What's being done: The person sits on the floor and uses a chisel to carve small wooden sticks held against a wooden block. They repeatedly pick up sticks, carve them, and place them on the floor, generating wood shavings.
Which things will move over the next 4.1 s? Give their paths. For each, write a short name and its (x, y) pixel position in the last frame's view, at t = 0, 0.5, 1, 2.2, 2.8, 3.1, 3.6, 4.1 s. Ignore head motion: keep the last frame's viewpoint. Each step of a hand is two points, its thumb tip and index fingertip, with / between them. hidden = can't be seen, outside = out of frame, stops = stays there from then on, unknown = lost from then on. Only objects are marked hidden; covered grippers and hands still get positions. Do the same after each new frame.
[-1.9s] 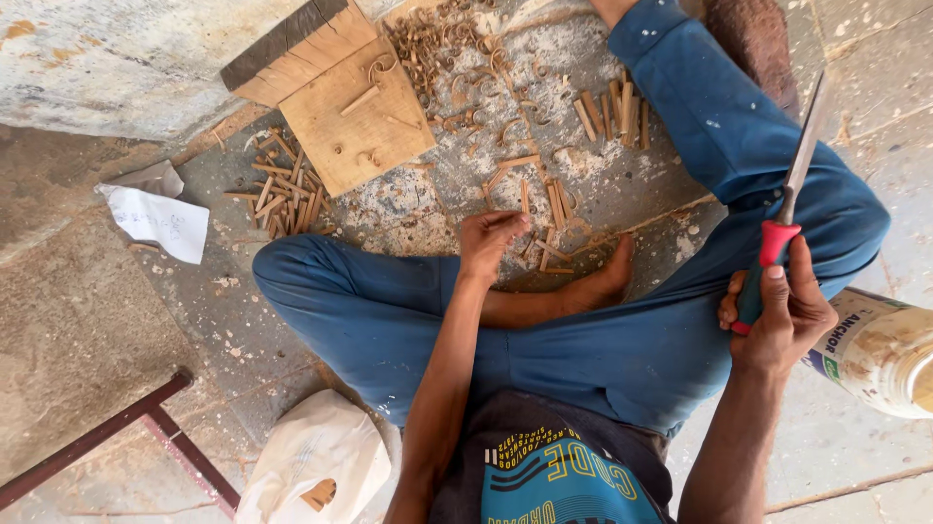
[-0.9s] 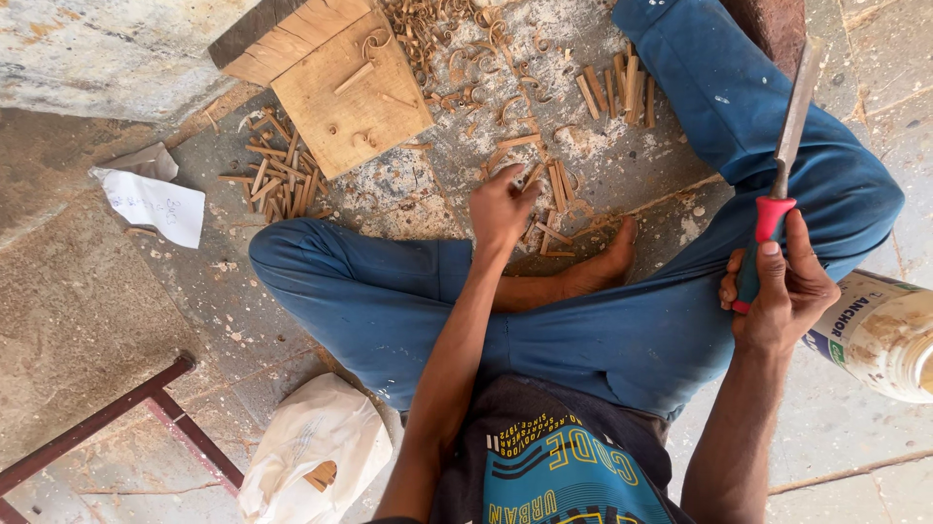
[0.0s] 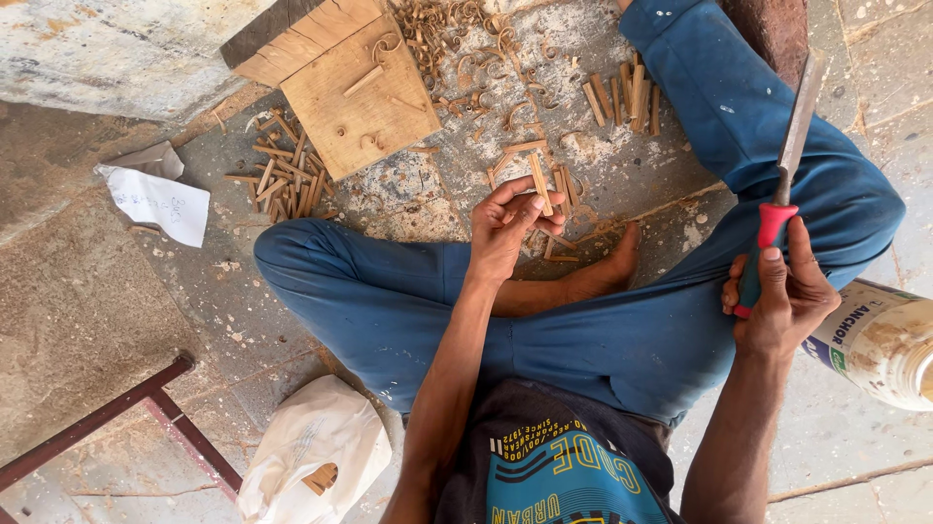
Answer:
chisel with red and teal handle: (781, 195) (783, 193) (781, 194) (789, 185) (457, 171) (431, 165) (421, 133) (405, 114)
small wooden stick: (541, 185) (531, 185) (514, 181) (351, 51) (345, 58) stops
left hand: (538, 199)/(545, 178) (525, 199)/(540, 178) (507, 196)/(510, 168) (378, 60)/(381, 62) (407, 99)/(322, 71) (403, 100)/(318, 74) (405, 90)/(319, 73) (400, 93)/(321, 66)
right hand: (769, 248)/(791, 213) (770, 245)/(792, 212) (769, 246)/(792, 212) (778, 241)/(800, 214) (470, 215)/(476, 185) (441, 207)/(443, 177) (431, 177)/(433, 149) (418, 148)/(414, 118)

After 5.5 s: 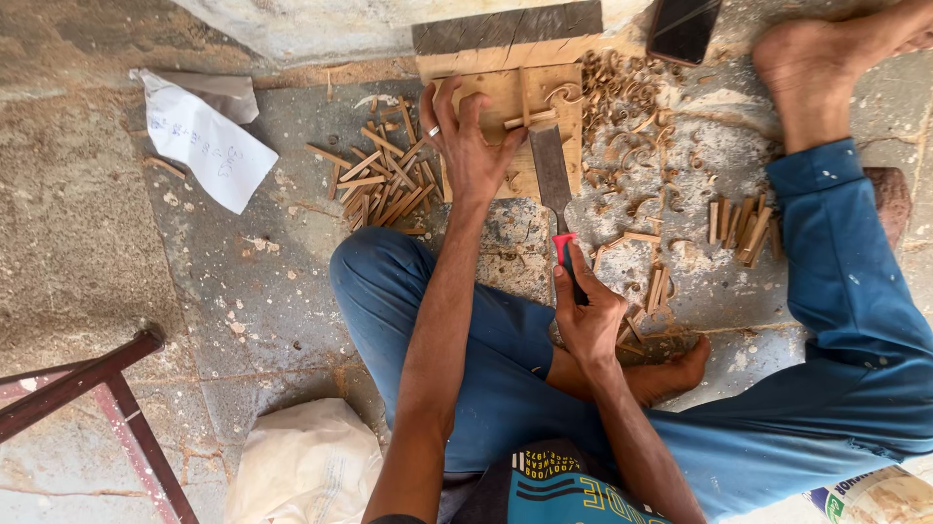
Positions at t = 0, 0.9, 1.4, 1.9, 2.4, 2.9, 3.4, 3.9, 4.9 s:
chisel with red and teal handle: (561, 226) (580, 194) (556, 218) (584, 184) (613, 235) (576, 222) (584, 229) (581, 222) (535, 168)
left hand: (523, 132)/(486, 104) (535, 139)/(484, 95) (528, 137)/(483, 95) (531, 137)/(516, 117) (519, 130)/(509, 117) (518, 130)/(495, 115) (530, 132)/(526, 124) (528, 134)/(504, 98) (520, 139)/(465, 79)
right hand: (561, 270)/(579, 244) (573, 245)/(593, 217) (554, 264)/(567, 237) (577, 231)/(580, 213) (606, 281)/(623, 253) (573, 266)/(593, 239) (581, 274)/(596, 248) (579, 268)/(596, 242) (533, 219)/(537, 189)

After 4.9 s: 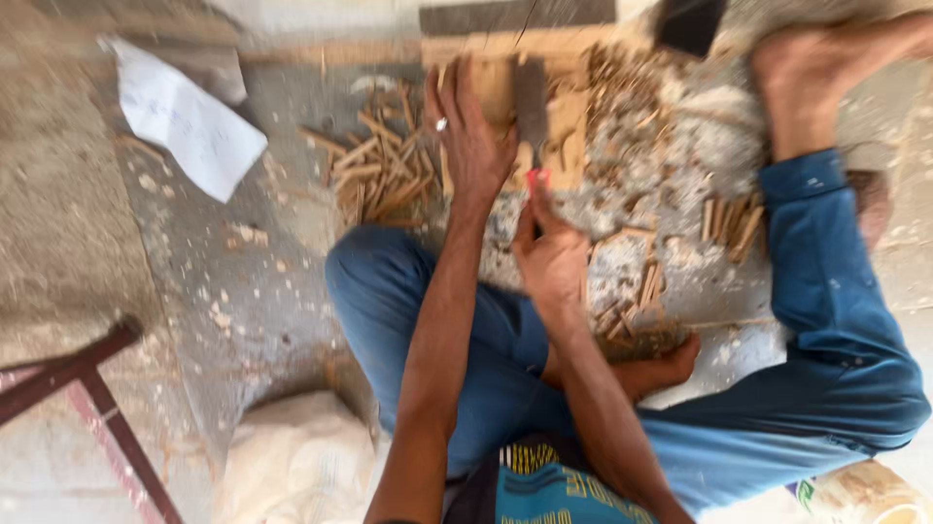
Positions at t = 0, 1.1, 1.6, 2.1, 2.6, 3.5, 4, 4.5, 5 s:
chisel with red and teal handle: (535, 160) (659, 283) (653, 301) (835, 363) (792, 381) (798, 373) (799, 371) (799, 363) (749, 313)
small wooden stick: hidden (430, 142) (406, 146) hidden hidden hidden hidden hidden hidden
small wooden stick: hidden hidden hidden hidden hidden (624, 263) (640, 283) (521, 68) (531, 84)
left hand: (517, 127)/(465, 63) (435, 120)/(429, 106) (412, 160)/(403, 148) (545, 278)/(534, 262) (609, 274)/(593, 271) (591, 258)/(591, 255) (610, 270)/(606, 263) (495, 62)/(493, 57) (501, 122)/(499, 100)
right hand: (531, 212)/(536, 181) (656, 324)/(665, 295) (656, 340)/(658, 310) (796, 411)/(800, 367) (768, 425)/(773, 386) (777, 418)/(776, 380) (775, 419)/(770, 392) (776, 411)/(773, 387) (723, 355)/(723, 342)

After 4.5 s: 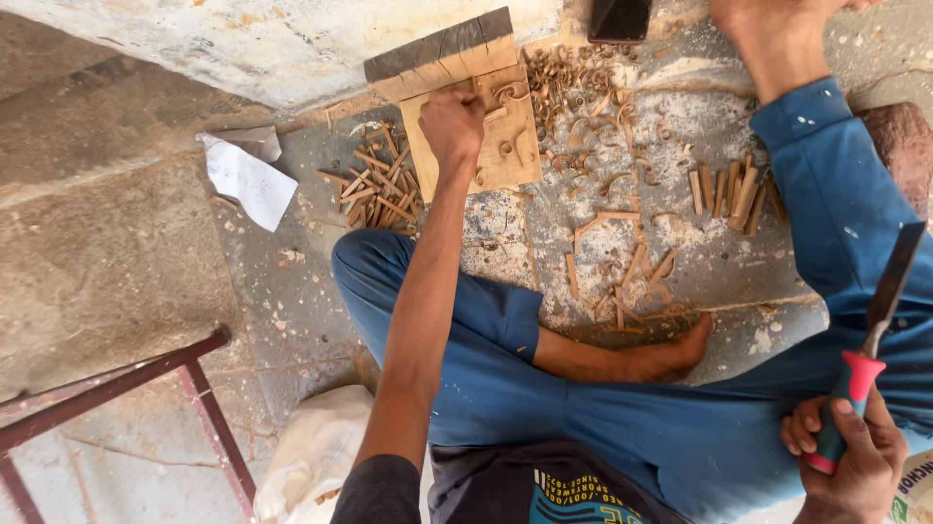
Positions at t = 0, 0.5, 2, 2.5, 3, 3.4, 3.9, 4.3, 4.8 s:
chisel with red and teal handle: (869, 348) (769, 288) (585, 188) (674, 274) (705, 282) (901, 341) (902, 351) (896, 339) (892, 336)
small wooden stick: (475, 90) (480, 100) (480, 100) (470, 117) (380, 167) hidden hidden hidden hidden
small wooden stick: hidden hidden hidden hidden hidden hidden (635, 257) (630, 260) (634, 283)
left hand: (475, 92)/(474, 89) (490, 141)/(484, 122) (506, 134)/(475, 108) (468, 124)/(470, 125) (386, 171)/(383, 163) (416, 209)/(413, 213) (617, 263)/(617, 262) (608, 255)/(610, 256) (614, 281)/(618, 260)
right hand: (846, 408)/(841, 379) (744, 338)/(747, 325) (587, 239)/(605, 205) (673, 320)/(688, 285) (708, 330)/(721, 291) (882, 397)/(913, 364) (880, 403)/(911, 373) (877, 390)/(901, 357) (871, 385)/(898, 354)

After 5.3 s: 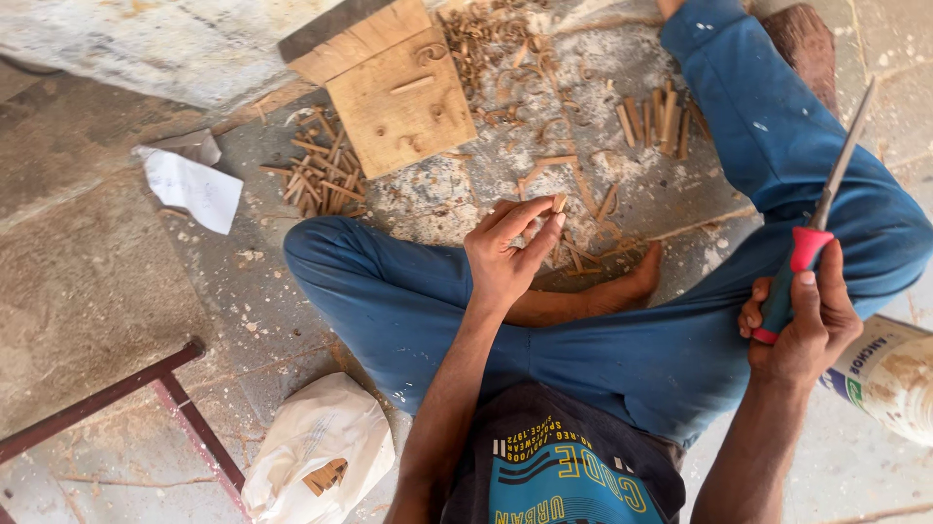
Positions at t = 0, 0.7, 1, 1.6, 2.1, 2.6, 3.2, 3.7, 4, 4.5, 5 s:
chisel with red and teal handle: (818, 221) (811, 205) (812, 205) (602, 187) (478, 177) (469, 173) (453, 129) (531, 174) (538, 181) (488, 175) (489, 178)
small wooden stick: (558, 205) (422, 159) (392, 66) (397, 66) (397, 66) (397, 66) (404, 66) stops
left hand: (554, 217)/(550, 200) (435, 156)/(417, 138) (406, 71)/(407, 64) (439, 125)/(384, 85) (452, 113)/(382, 80) (452, 113)/(379, 81) (450, 107)/(384, 74) (454, 99)/(444, 89) (456, 108)/(431, 81) (455, 109)/(397, 80) (455, 110)/(389, 78)
right hand: (807, 274)/(823, 240) (803, 260)/(822, 230) (806, 262)/(822, 232) (604, 235)/(620, 201) (486, 221)/(495, 189) (473, 218)/(479, 186) (458, 164)/(467, 132) (532, 215)/(549, 184) (542, 221)/(557, 193) (496, 216)/(508, 187) (496, 218)/(506, 190)

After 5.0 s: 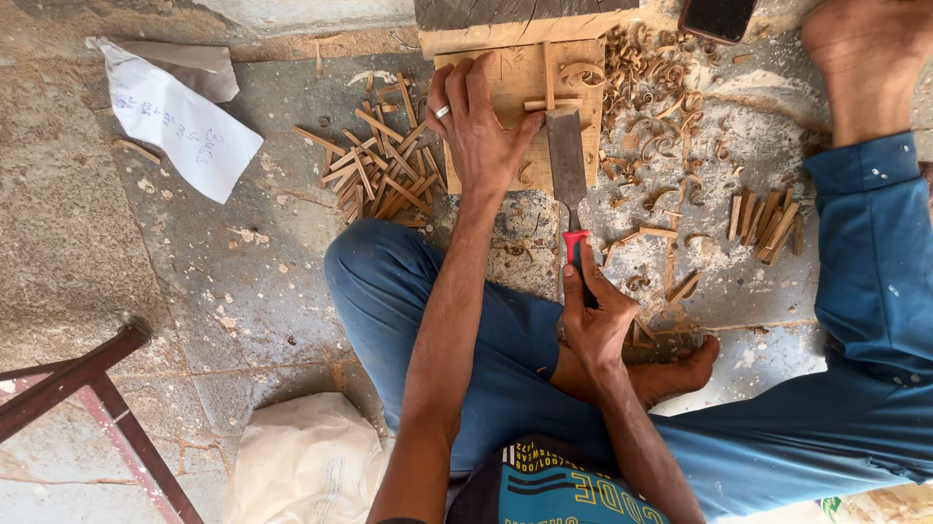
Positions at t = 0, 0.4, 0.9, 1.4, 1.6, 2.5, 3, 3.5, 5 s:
chisel with red and teal handle: (573, 221) (569, 220) (558, 158) (633, 217) (621, 219) (569, 210) (563, 156) (625, 246) (564, 166)
left hand: (541, 118)/(488, 58) (536, 116)/(482, 57) (536, 116)/(484, 55) (543, 116)/(542, 99) (545, 119)/(525, 72) (551, 116)/(487, 60) (538, 118)/(491, 56) (545, 104)/(541, 96) (540, 121)/(492, 77)
right hand: (570, 268)/(588, 241) (565, 266)/(579, 238) (556, 207)/(571, 175) (628, 265)/(644, 232) (614, 267)/(631, 238) (563, 252)/(576, 225) (561, 206)/(577, 175) (626, 290)/(637, 261) (562, 219)/(575, 193)

